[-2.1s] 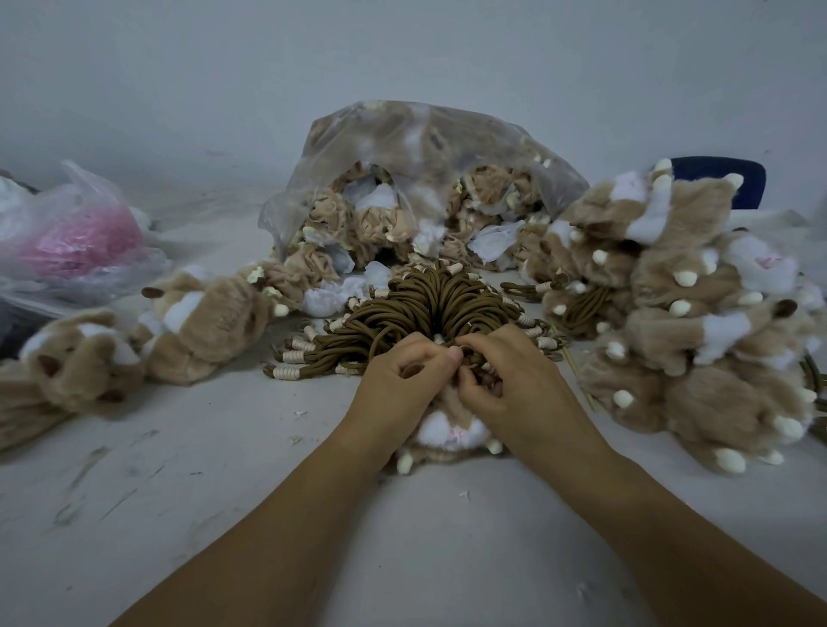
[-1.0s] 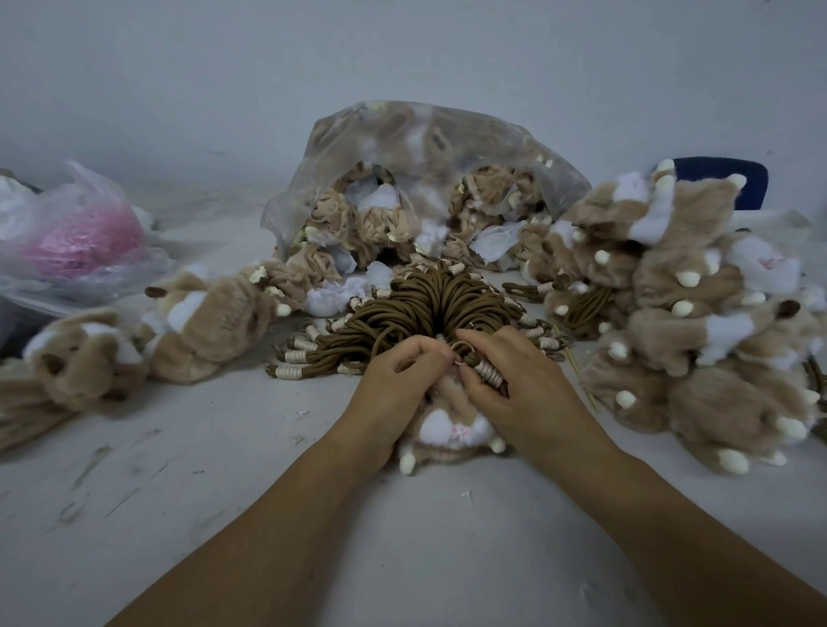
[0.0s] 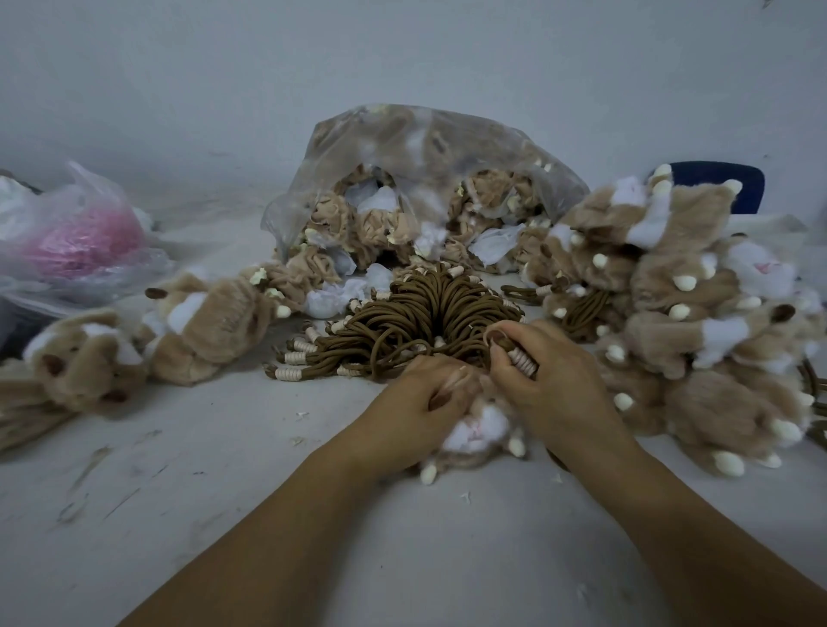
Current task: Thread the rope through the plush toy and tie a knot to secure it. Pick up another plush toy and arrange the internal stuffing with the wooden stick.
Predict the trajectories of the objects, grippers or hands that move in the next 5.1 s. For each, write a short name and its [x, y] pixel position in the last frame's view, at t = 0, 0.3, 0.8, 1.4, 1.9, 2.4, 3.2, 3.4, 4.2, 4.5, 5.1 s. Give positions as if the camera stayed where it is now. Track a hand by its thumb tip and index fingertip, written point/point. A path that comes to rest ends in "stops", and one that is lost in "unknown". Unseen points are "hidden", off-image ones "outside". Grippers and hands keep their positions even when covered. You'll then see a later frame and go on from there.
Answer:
brown and white plush toy: [472, 427] [470, 414] [455, 411] [466, 387] [502, 380] [512, 378] [673, 334] [718, 322] [661, 340] stops
brown rope lanyard: [519, 361] [504, 368] [484, 380] [525, 433] [537, 424] [546, 417] [789, 383] stops
left hand: [470, 384]/[486, 385] [463, 369]/[467, 372] [451, 369]/[446, 377] [457, 338]/[478, 348] [481, 377]/[483, 356] [496, 371]/[494, 358] unknown
right hand: [492, 348]/[487, 328] [476, 352]/[471, 342] [456, 372]/[454, 356] [488, 340]/[482, 335] [531, 322]/[520, 319] [554, 308]/[538, 320] unknown

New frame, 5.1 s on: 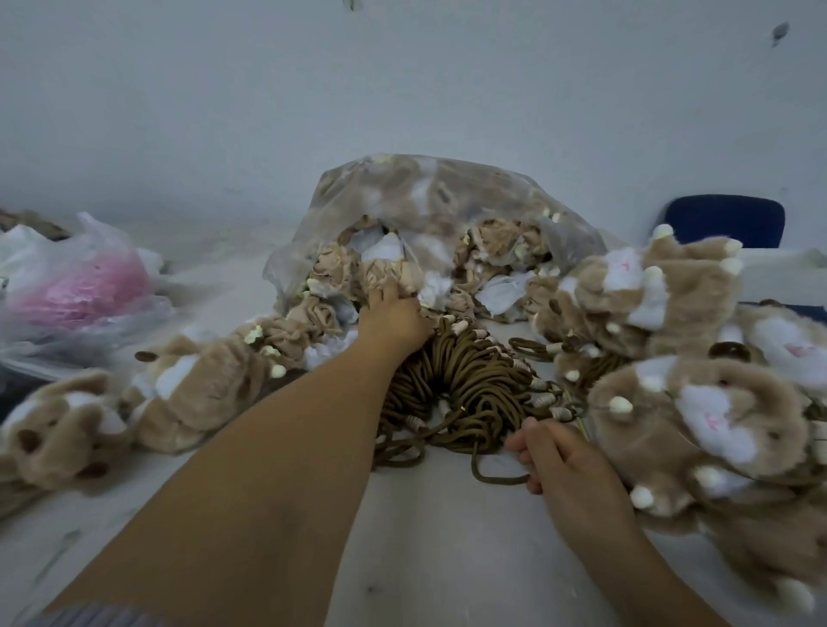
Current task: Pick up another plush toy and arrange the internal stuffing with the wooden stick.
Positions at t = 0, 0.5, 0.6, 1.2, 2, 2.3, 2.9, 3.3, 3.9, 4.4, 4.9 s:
inside-out plush toy with white lining: [390, 282] [434, 255] [472, 237] [518, 427] [433, 477] [498, 420] [442, 535] outside stops
brown and white plush toy: [304, 330] [304, 330] [304, 330] [304, 330] [307, 328] [331, 287] [414, 388] [446, 397] [452, 414] [449, 422] [475, 430]
left hand: [422, 314]/[414, 309] [377, 267]/[398, 262] [400, 282]/[437, 283] [521, 483]/[504, 425] [286, 344]/[285, 343] [298, 273]/[317, 259] [388, 388]/[433, 381] [467, 429]/[474, 412] [454, 437]/[453, 439] [438, 421]/[440, 392] [491, 453]/[473, 455]
right hand: [529, 419]/[509, 449] [525, 420]/[504, 446] [526, 410]/[500, 440] [525, 425]/[495, 415] [476, 444]/[494, 474] [546, 400]/[529, 424] [511, 454]/[482, 425] [450, 454]/[469, 411] [458, 444]/[481, 461] [457, 467]/[474, 470] [497, 439]/[483, 403]

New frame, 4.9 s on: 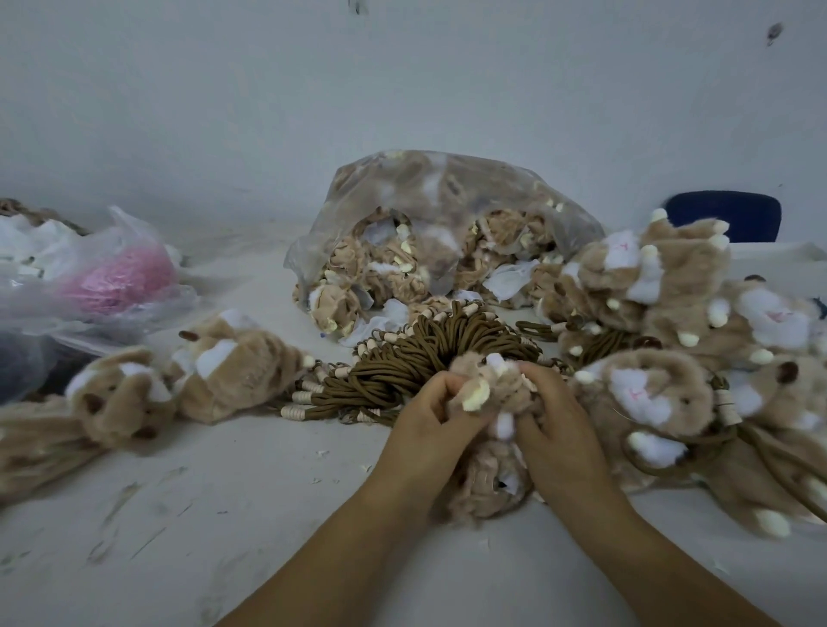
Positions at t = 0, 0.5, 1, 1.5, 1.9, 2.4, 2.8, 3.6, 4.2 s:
brown and white plush toy: [491, 390] [486, 387] [484, 394] [471, 408] [468, 392] [464, 392] [482, 379] [468, 418] [463, 405]
left hand: [508, 402]/[491, 407] [495, 411]/[494, 379] [497, 403]/[494, 386] [463, 401]/[486, 394] [451, 388]/[485, 402] [457, 385]/[481, 398] [492, 384]/[476, 374] [469, 407]/[475, 397] [435, 403]/[426, 395]
right hand: [510, 400]/[497, 367] [500, 403]/[504, 376] [504, 403]/[494, 380] [491, 404]/[484, 407] [479, 397]/[497, 382] [470, 427]/[480, 400] [482, 417]/[505, 419] [467, 418]/[465, 418] [486, 420]/[493, 382]

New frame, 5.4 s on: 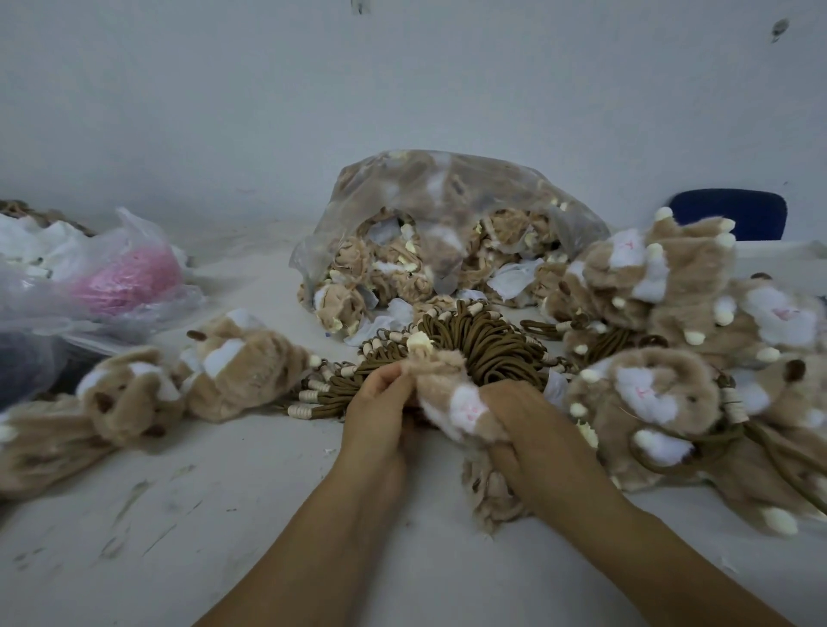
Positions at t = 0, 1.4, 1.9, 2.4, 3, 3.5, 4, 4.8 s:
brown and white plush toy: [452, 396] [501, 419] [486, 412] [535, 416] [519, 408] [451, 355] [465, 368] [466, 371]
left hand: [419, 377]/[423, 369] [481, 402]/[493, 416] [467, 383]/[475, 385] [502, 408]/[523, 416] [478, 410]/[453, 414] [427, 403]/[440, 395] [459, 394]/[434, 365] [479, 391]/[480, 408]
right hand: [489, 428]/[478, 408] [534, 397]/[525, 376] [533, 377]/[550, 424] unknown

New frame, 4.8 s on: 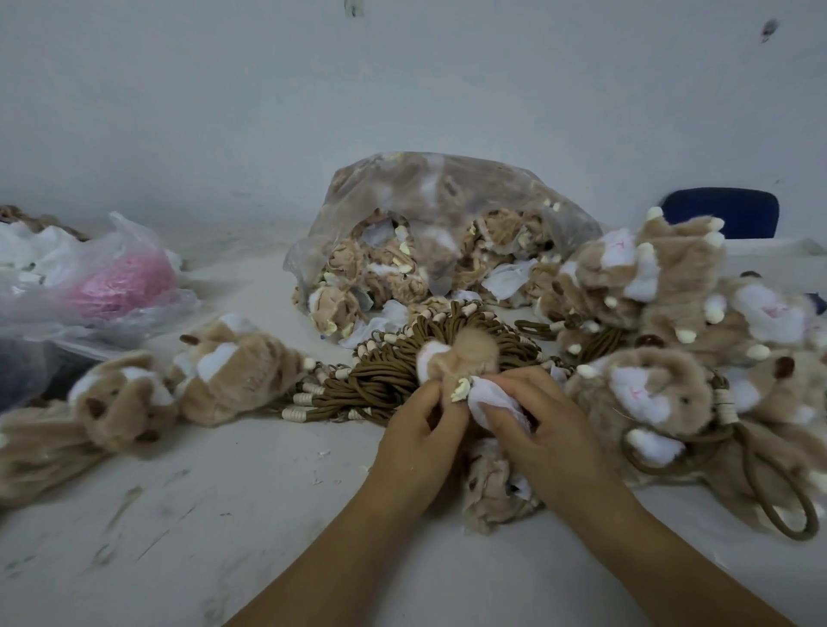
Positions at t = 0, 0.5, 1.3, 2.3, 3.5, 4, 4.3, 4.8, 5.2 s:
inside-out plush toy with white lining: [499, 486] [499, 486] [499, 486] [499, 486] [499, 486] [499, 486] [499, 486] [499, 486] [512, 530]
brown and white plush toy: [459, 372] [462, 374] [460, 385] [456, 383] [480, 387] [464, 387] [488, 384] [461, 364] [393, 370]
left hand: [472, 392]/[473, 409] [470, 393]/[484, 385] [461, 403]/[480, 408] [462, 405]/[459, 401] [502, 407]/[490, 411] [460, 393]/[444, 411] [517, 431]/[490, 446] [448, 368]/[487, 411] [394, 371]/[406, 361]
right hand: [479, 397]/[467, 377] [497, 386]/[483, 386] [464, 417]/[471, 420] [460, 420]/[484, 425] [507, 387]/[490, 391] [471, 407]/[470, 395] [514, 372]/[498, 373] [496, 401]/[485, 393] [480, 448]/[495, 445]

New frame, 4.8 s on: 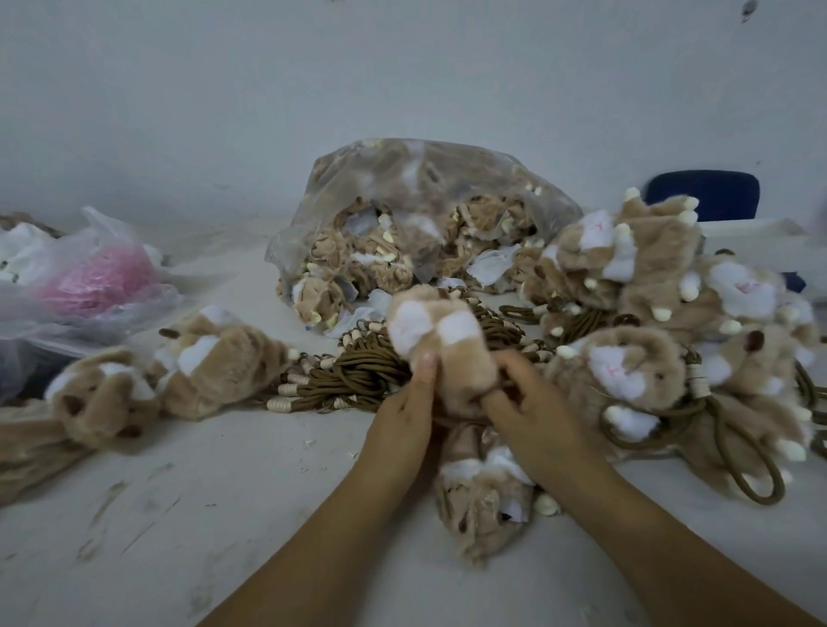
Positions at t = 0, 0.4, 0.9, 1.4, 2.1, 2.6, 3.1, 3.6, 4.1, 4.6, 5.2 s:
brown and white plush toy: [616, 381] [616, 381] [616, 381] [616, 381] [615, 396] [459, 410] [470, 399] [470, 399] [464, 399] [575, 366] [570, 357]
brown rope lanyard: [720, 424] [720, 424] [720, 424] [720, 424] [712, 447] [574, 439] [517, 454] [517, 454] [526, 454] [605, 431] [609, 409]
inside-out plush toy with white lining: [483, 494] [486, 506] [482, 321] [455, 334] stops
brown and white plush toy: [442, 349] [376, 357] [328, 347] [387, 359] [376, 352] [374, 359] [401, 348] [370, 346] [349, 349] [401, 355] [328, 350]
thin wooden stick: hidden hidden hidden hidden hidden [551, 370] [551, 370] [547, 395] [494, 305] [627, 260] [391, 399]
left hand: [428, 353]/[469, 394] [377, 359]/[389, 348] [348, 342]/[371, 335] [377, 354]/[420, 344] [365, 350]/[391, 333] [385, 365]/[422, 337] [403, 340]/[433, 336] [364, 349]/[392, 335] [344, 349]/[371, 338] [399, 350]/[428, 344] [325, 335]/[354, 332]
right hand: [477, 384]/[465, 376] [461, 430]/[478, 427] [512, 346]/[491, 343] [609, 325]/[583, 324] [569, 378]/[592, 356] [440, 425]/[444, 354] [523, 396]/[521, 381] [540, 419]/[569, 409] [509, 363]/[513, 377] [603, 339]/[648, 314] [466, 398]/[471, 420]

